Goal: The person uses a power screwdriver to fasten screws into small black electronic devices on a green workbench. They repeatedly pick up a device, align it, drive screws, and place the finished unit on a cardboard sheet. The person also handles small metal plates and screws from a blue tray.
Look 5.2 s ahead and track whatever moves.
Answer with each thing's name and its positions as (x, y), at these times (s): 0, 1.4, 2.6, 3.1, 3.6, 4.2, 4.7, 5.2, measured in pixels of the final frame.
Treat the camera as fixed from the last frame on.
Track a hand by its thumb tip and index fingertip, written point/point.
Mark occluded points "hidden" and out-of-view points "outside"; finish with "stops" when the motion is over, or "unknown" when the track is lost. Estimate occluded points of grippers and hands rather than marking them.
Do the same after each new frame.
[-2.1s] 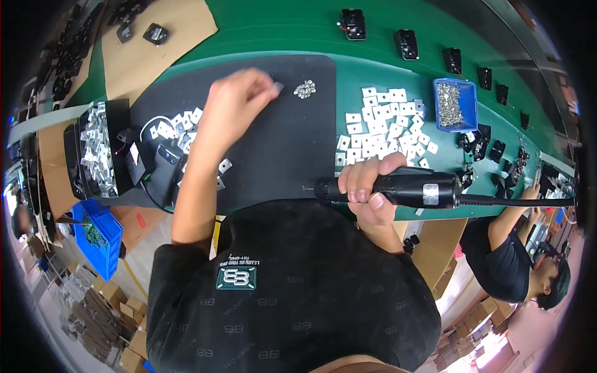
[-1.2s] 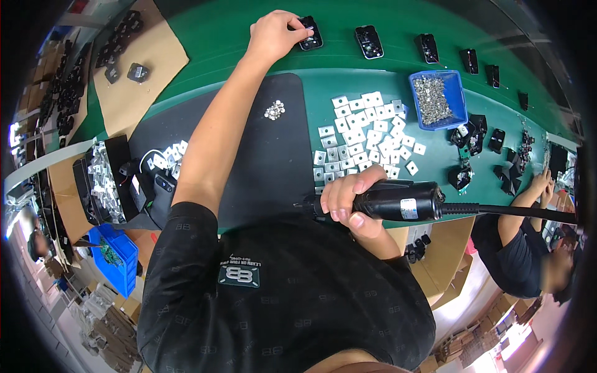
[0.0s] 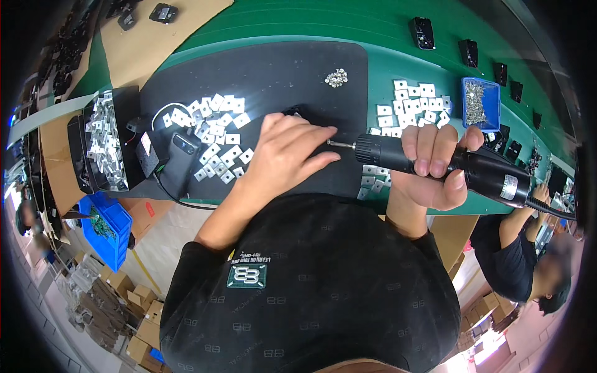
black power screwdriver: (443, 164) (428, 168) (426, 162) (401, 135) (395, 131) (405, 122) (423, 147) (461, 144)
small black electronic device: (298, 117) (296, 117) (298, 121) (303, 125) (308, 121) (297, 104) (134, 35) (131, 36)
left hand: (329, 157)/(327, 133) (332, 165)/(310, 153) (320, 170)/(305, 129) (311, 143)/(302, 99) (315, 141)/(307, 98) (300, 119)/(289, 77) (147, 35)/(125, 34) (208, 101)/(193, 96)
right hand: (461, 183)/(477, 138) (440, 188)/(454, 142) (438, 178)/(451, 132) (377, 131)/(404, 97) (361, 123)/(389, 104) (403, 124)/(422, 96) (416, 149)/(432, 121) (459, 130)/(479, 115)

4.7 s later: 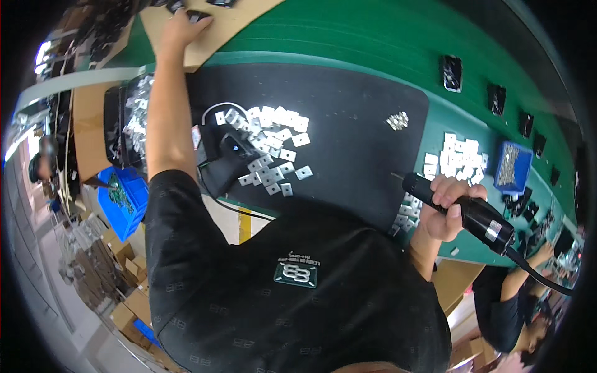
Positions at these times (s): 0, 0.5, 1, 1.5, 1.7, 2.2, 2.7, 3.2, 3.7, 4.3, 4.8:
black power screwdriver: (461, 209) (490, 211) (482, 184) (484, 183) (485, 191) (481, 224) (486, 229) (488, 227) (477, 241) (476, 245) (472, 240)
small black electronic device: (451, 73) (451, 73) (451, 73) (451, 73) (451, 73) (451, 73) (445, 67) (391, 152) (383, 184) (382, 168) (381, 171)
small square metal plate: (301, 140) (301, 140) (302, 138) (305, 135) (306, 132) (426, 65) (423, 54) (365, 137) hidden hidden hidden
left hand: (209, 20)/(184, 13) (271, 111)/(256, 102) (295, 146)/(291, 134) (301, 140)/(300, 133) (301, 137)/(301, 131) (420, 69)/(414, 59) (423, 53)/(419, 37) (362, 132)/(364, 117) (374, 175)/(386, 150) (384, 184)/(385, 180) (380, 190)/(384, 172)
right hand: (455, 209)/(474, 188) (493, 200)/(512, 189) (477, 165)/(500, 158) (478, 165)/(501, 157) (486, 179)/(506, 167) (474, 219)/(491, 199) (475, 226)/(492, 207) (486, 224)/(503, 205) (488, 245)/(508, 221) (486, 255)/(508, 229) (479, 244)/(501, 219)

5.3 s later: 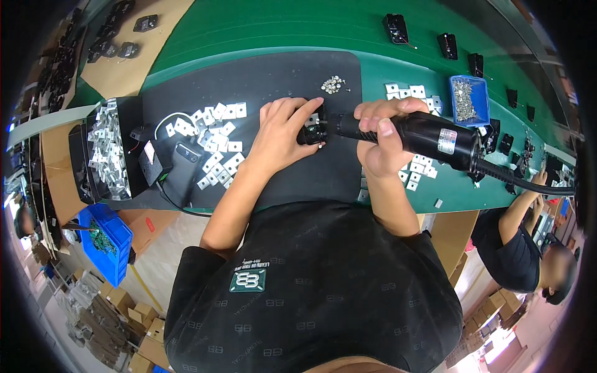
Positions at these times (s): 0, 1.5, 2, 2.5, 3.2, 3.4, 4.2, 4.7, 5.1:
black power screwdriver: (409, 133) (419, 137) (408, 134) (418, 132) (436, 140) (426, 159) (436, 164) (427, 158) (449, 167)
small black electronic device: (312, 126) (288, 99) (124, 70) stops
small black electronic device: (396, 29) (396, 29) (396, 29) (396, 29) (396, 29) (396, 29) (396, 29) (358, 21) (338, 35)
small square metal plate: (312, 120) (289, 96) hidden hidden hidden hidden hidden hidden hidden
small square metal plate: hidden hidden (239, 110) (239, 110) (263, 108) (286, 95) (356, 18) (343, 47) (330, 75)
left hand: (316, 144)/(320, 101) (296, 118)/(291, 75) (138, 71)/(117, 64) (221, 76)/(211, 64) (263, 112)/(257, 106) (286, 100)/(282, 92) (351, 19)/(344, 13) (347, 17)/(342, 3) (326, 32)/(321, 18)
right hand: (380, 121)/(407, 102) (398, 129)/(420, 108) (384, 123)/(408, 106) (400, 117)/(425, 104) (424, 128)/(448, 112) (404, 151)/(428, 131) (409, 163)/(426, 141) (399, 167)/(412, 140) (428, 170)/(439, 148)

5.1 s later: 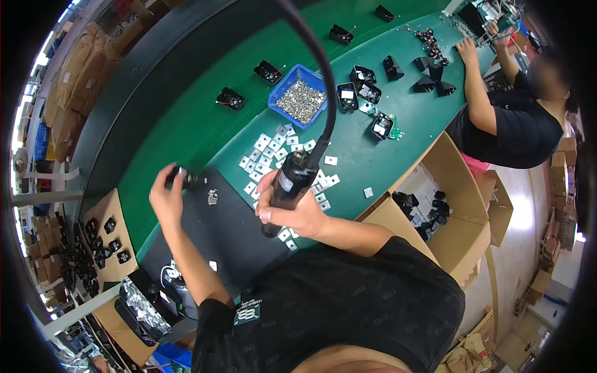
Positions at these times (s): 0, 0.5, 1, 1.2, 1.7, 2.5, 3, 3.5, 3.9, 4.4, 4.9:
black power screwdriver: (288, 189) (270, 198) (216, 252) (207, 244) (239, 210) (233, 216) (234, 215) (231, 223) (231, 221) (240, 212) (245, 209)
small black electronic device: (180, 177) (211, 233) (216, 231) (216, 231) (216, 231) (228, 237) (226, 236) (226, 236) (225, 237) (134, 224) (119, 237)
small square metal plate: (204, 196) (214, 228) (214, 229) (214, 229) (214, 229) (226, 233) (225, 232) (227, 232) (226, 231) hidden hidden
left hand: (181, 175)/(174, 168) (219, 232)/(205, 218) (229, 257)/(221, 253) (220, 260)/(215, 258) (243, 260)/(234, 257) (241, 247)/(217, 227) (242, 245)/(217, 224) (244, 245)/(220, 223) (245, 243)/(220, 223) (146, 231)/(122, 217) (129, 232)/(110, 238)
right hand: (263, 214)/(262, 190) (259, 200)/(258, 163) (217, 255)/(204, 227) (206, 256)/(197, 223) (224, 239)/(212, 209) (224, 221)/(224, 196) (225, 222)/(228, 199) (223, 233)/(224, 212) (225, 233)/(229, 211) (228, 225)/(226, 200) (235, 218)/(233, 191)

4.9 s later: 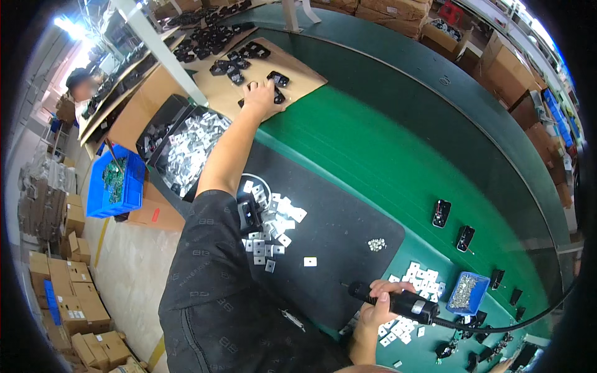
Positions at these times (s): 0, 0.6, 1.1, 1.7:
black power screwdriver: (396, 301) (384, 306) (376, 307) (365, 324)
left hand: (284, 109)/(269, 82) (295, 224)/(299, 204) (298, 217)/(293, 212) (297, 225)/(294, 220)
right hand: (383, 292)/(407, 282) (361, 291)/(391, 281) (341, 306)/(374, 270) (336, 321)/(369, 298)

